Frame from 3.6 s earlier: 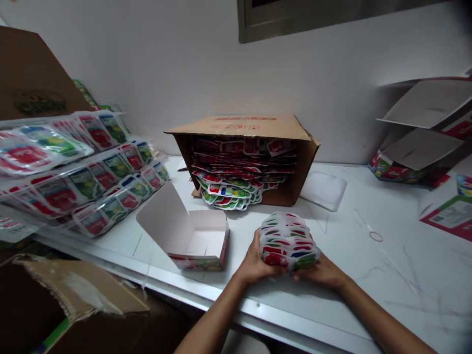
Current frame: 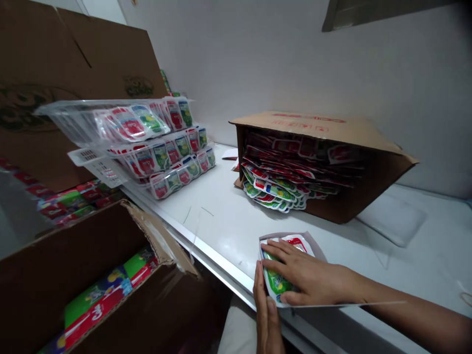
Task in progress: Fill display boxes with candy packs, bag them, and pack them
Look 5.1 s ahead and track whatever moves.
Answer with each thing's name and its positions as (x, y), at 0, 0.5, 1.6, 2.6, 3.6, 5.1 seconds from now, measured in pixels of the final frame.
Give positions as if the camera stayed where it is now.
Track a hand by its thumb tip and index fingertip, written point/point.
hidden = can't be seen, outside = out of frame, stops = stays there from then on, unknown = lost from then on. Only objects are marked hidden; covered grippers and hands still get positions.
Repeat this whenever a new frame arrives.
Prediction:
stack of red and green candy packs: (286, 262) (301, 267) (293, 270) (293, 267) (297, 272) hidden
Cola and Sprite display box: (294, 275) (305, 273) (298, 277) (296, 275) (299, 280) (304, 279)
left hand: (263, 294)/(257, 265) (286, 244)/(294, 242) (318, 241)/(313, 245) (282, 225)/(273, 207) (273, 257)/(276, 257) (284, 245)/(277, 240)
right hand: (289, 305)/(262, 265) (327, 244)/(324, 245) (317, 263)/(318, 254) (320, 275)/(311, 253) (329, 284)/(314, 271) (297, 247)/(289, 239)

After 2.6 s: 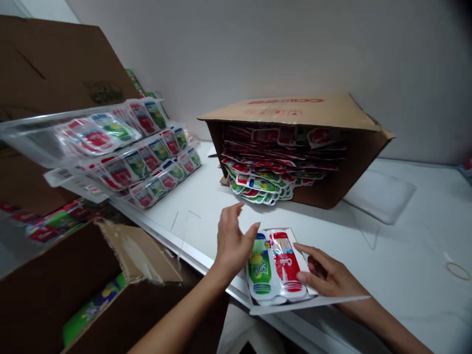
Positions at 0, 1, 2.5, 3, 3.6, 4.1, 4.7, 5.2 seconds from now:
Cola and Sprite display box: (277, 272) (284, 275) (292, 278) (293, 277) (293, 276) (293, 275) (287, 267) (288, 270)
left hand: (257, 225)/(248, 207) (251, 259)/(255, 258) (261, 245)/(258, 238) (261, 247)/(258, 240) (262, 234)/(262, 239) (262, 233)/(264, 237) (266, 237)/(268, 237) (267, 237)/(270, 240)
right hand: (299, 270)/(293, 247) (308, 278)/(295, 265) (275, 245)/(269, 236) (274, 244)/(268, 238) (289, 236)/(285, 234) (284, 233)/(287, 228) (284, 233)/(285, 233) (293, 233)/(295, 235)

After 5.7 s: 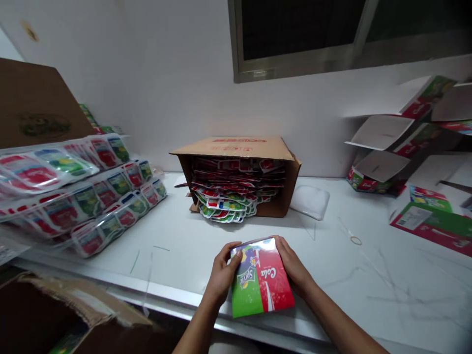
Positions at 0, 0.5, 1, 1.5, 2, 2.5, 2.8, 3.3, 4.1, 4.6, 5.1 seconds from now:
Cola and Sprite display box: (260, 278) (267, 267) (271, 270) (285, 273) stops
clear plastic bag: hidden hidden hidden (309, 198) (361, 172) (286, 212) (282, 220) (271, 192) (310, 240) (301, 300) (287, 284)
left hand: (242, 251)/(242, 245) (256, 254)/(259, 244) (267, 241)/(269, 245) (280, 241)/(283, 253) (276, 233)/(267, 222) (267, 239)/(269, 248) (257, 234)/(263, 259) (246, 207)/(234, 190) (272, 295)/(264, 260) (276, 293)/(260, 253) (278, 295)/(264, 257)
right hand: (279, 239)/(269, 243) (289, 279)/(291, 250) (289, 264)/(280, 246) (314, 197)/(315, 198) (375, 176)/(371, 178) unknown

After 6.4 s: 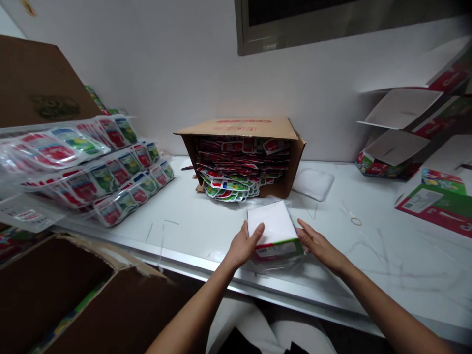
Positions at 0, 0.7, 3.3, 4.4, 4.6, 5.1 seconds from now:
clear plastic bag: (274, 239) (273, 244) (275, 249) (276, 249) (276, 247) (276, 241)
left hand: (261, 229)/(255, 223) (260, 251)/(253, 249) (238, 268)/(260, 268) (257, 269)/(266, 255) (257, 271)/(265, 256) (249, 254)/(257, 249)
right hand: (296, 236)/(296, 222) (291, 250)/(295, 257) (379, 272)/(353, 257) (310, 272)/(302, 276) (311, 271)/(301, 270) (311, 253)/(307, 258)

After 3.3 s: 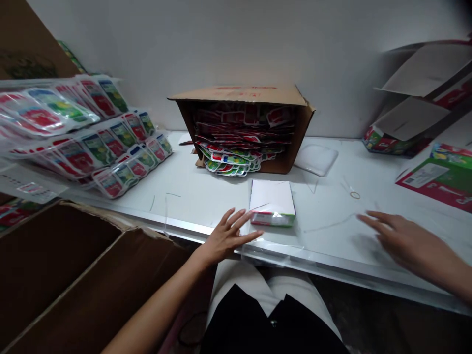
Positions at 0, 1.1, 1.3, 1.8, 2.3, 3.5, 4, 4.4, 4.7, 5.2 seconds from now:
Cola and Sprite display box: (272, 203) (272, 201) (272, 202) (273, 204) (275, 204) (271, 206) (247, 227) (111, 285) outside outside
clear plastic bag: (272, 214) (274, 214) (273, 213) (274, 207) (275, 206) (272, 208) (248, 230) (111, 288) outside outside
left hand: (237, 231)/(258, 230) (255, 231)/(263, 219) (255, 233)/(263, 220) (247, 218)/(255, 215) (248, 209)/(253, 216) (259, 197)/(249, 194) (208, 221)/(227, 199) unknown
right hand: (367, 233)/(346, 220) (304, 234)/(296, 237) (305, 233)/(295, 232) (307, 217)/(302, 222) (305, 203)/(306, 213) (281, 196)/(284, 191) (262, 219)/(252, 215) unknown

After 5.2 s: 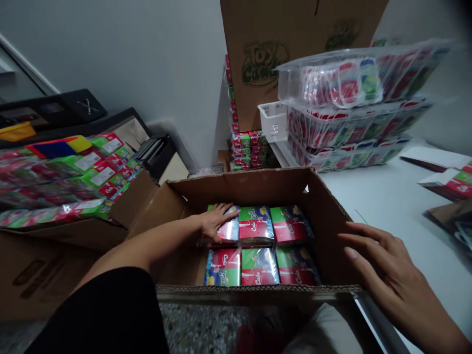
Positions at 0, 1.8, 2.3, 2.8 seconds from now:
left hand: (222, 245)/(239, 212) (237, 209)/(224, 202) unknown

